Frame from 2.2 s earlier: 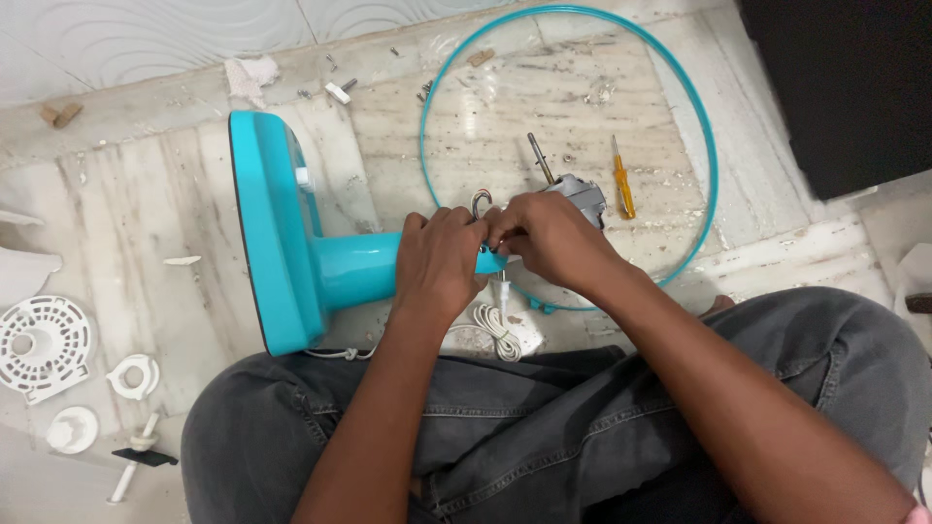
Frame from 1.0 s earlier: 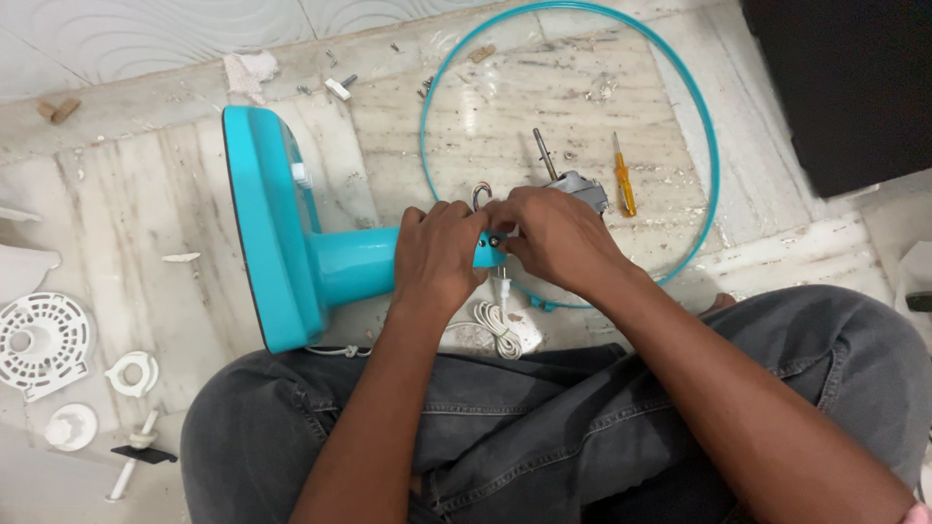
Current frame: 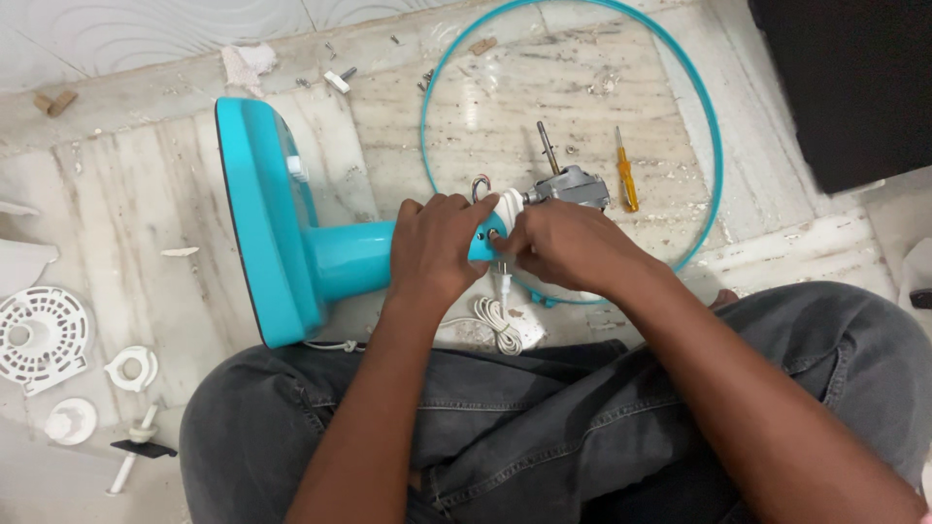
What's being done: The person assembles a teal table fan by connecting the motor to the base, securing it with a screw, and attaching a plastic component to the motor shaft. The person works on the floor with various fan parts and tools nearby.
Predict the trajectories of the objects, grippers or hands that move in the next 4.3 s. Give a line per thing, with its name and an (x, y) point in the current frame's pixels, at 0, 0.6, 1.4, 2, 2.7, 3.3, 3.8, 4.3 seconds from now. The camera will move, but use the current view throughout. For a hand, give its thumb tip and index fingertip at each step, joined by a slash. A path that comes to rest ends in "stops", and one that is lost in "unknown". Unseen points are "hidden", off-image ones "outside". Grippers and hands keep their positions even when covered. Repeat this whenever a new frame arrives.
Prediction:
metal fan motor: (574, 195) (568, 215) (584, 219) (588, 220) (587, 209) (595, 207) stops
left hand: (481, 266)/(496, 199) (490, 259)/(494, 213) (494, 265)/(495, 235) (500, 263)/(500, 232) (486, 270)/(502, 226) (485, 261)/(506, 232) stops
right hand: (523, 259)/(510, 257) (539, 263)/(508, 177) (548, 208)/(519, 185) (544, 213)/(519, 184) (561, 251)/(542, 152) (686, 134)/(677, 120) (603, 149)/(576, 125) (596, 165)/(594, 154)

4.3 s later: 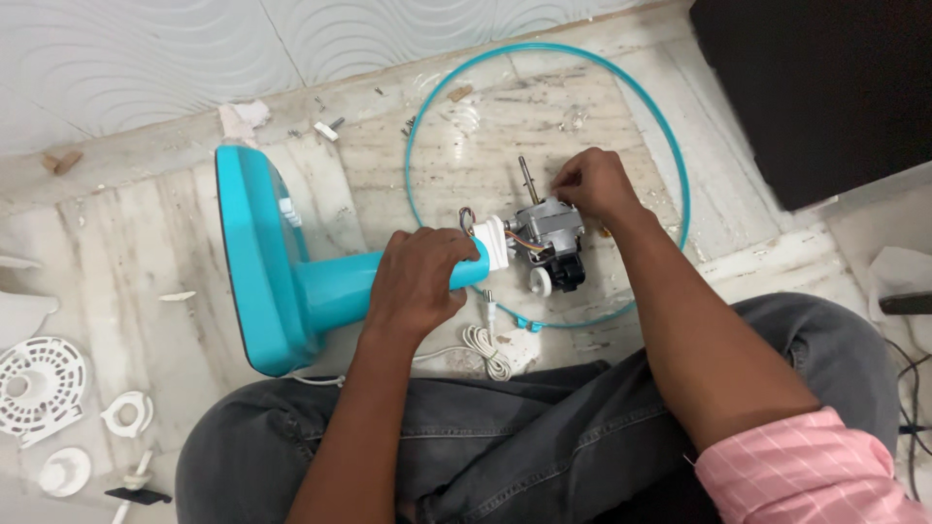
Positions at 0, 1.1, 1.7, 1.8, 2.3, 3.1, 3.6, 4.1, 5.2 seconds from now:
teal fan base: (299, 277) (295, 278) (292, 273) (292, 272) (292, 268) (291, 275) (287, 272) (292, 270) (302, 249)
metal fan motor: (550, 234) (550, 234) (550, 234) (550, 234) (550, 234) (550, 234) (550, 234) (543, 227) (562, 251)
left hand: (455, 290)/(473, 258) (464, 291)/(472, 261) (455, 292)/(469, 257) (455, 286)/(471, 256) (464, 285)/(470, 252) (455, 290)/(468, 251) (442, 265)/(467, 252) (445, 275)/(470, 253) (466, 263)/(492, 235)
right hand: (560, 197)/(557, 187) (471, 279)/(465, 270) (472, 276)/(465, 262) (470, 276)/(466, 260) (471, 273)/(470, 268) (473, 271)/(468, 258) (532, 259)/(519, 262) (528, 287)/(585, 200) (540, 204)/(544, 200)

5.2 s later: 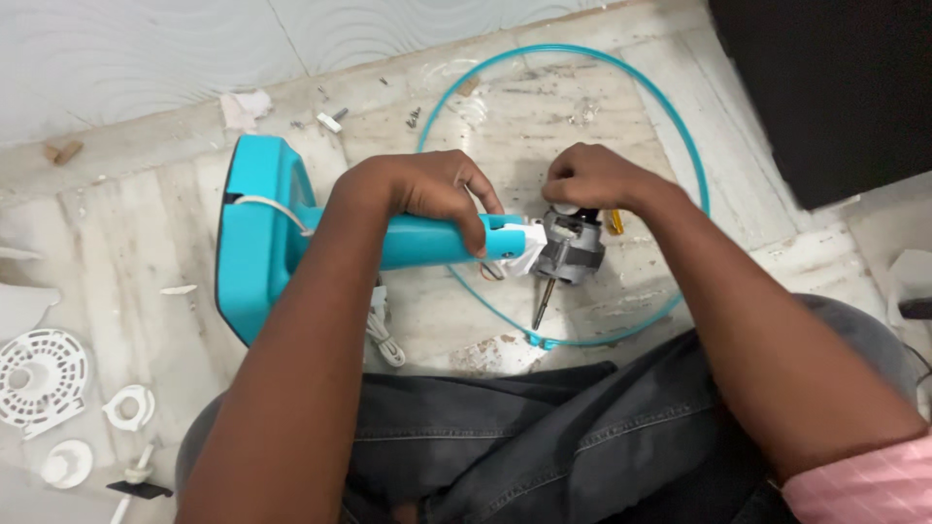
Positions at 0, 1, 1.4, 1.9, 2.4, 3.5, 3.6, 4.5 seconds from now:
metal fan motor: (569, 245) (537, 225) stops
left hand: (469, 253)/(496, 226) (436, 275)/(439, 249) stops
right hand: (547, 195)/(551, 192) (492, 270)/(484, 265) (466, 277)/(479, 272) (458, 276)/(472, 277) (463, 278)/(469, 276) (463, 277)/(467, 286) (464, 277)/(469, 284) (464, 273)/(469, 275)

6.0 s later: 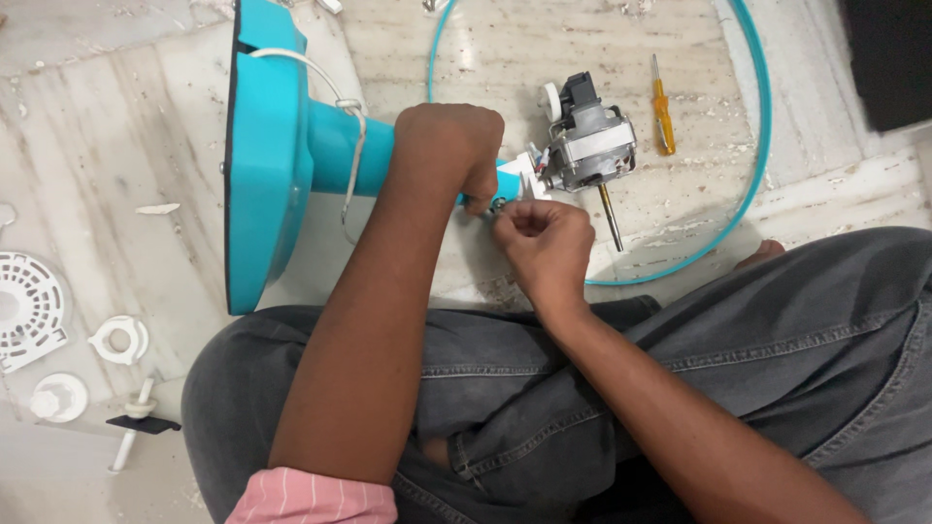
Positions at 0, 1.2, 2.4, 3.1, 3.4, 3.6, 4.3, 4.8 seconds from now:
right hand: (500, 213)/(502, 216) (502, 209)/(506, 205) (507, 202)/(503, 227) (527, 227)/(507, 211) stops

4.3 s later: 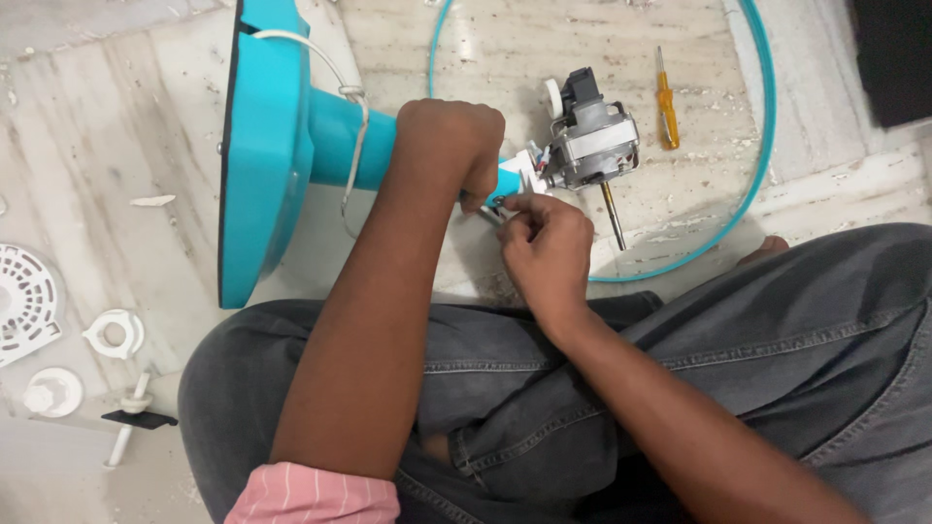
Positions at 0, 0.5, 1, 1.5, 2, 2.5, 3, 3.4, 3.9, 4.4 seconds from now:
right hand: (521, 219)/(507, 205) (525, 221)/(514, 204) (518, 222)/(508, 207) (520, 218)/(509, 201) (520, 220)/(509, 208) (517, 220)/(507, 200) (528, 221)/(529, 199) (520, 232)/(523, 221) (522, 227)/(532, 212) (517, 217)/(529, 200)

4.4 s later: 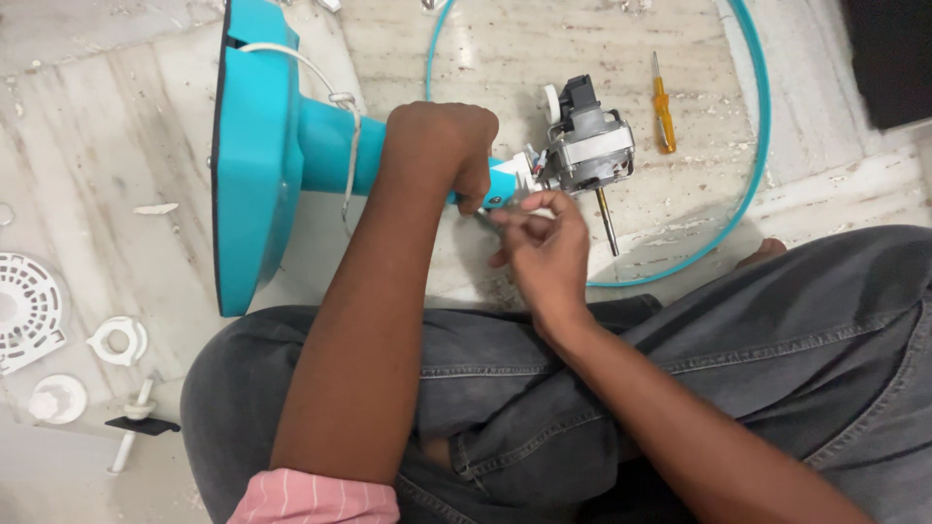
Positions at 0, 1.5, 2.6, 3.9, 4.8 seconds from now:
right hand: (514, 219)/(525, 203) (500, 197)/(527, 199) (499, 204)/(526, 200) (506, 206)/(521, 202) (491, 231)/(493, 198)

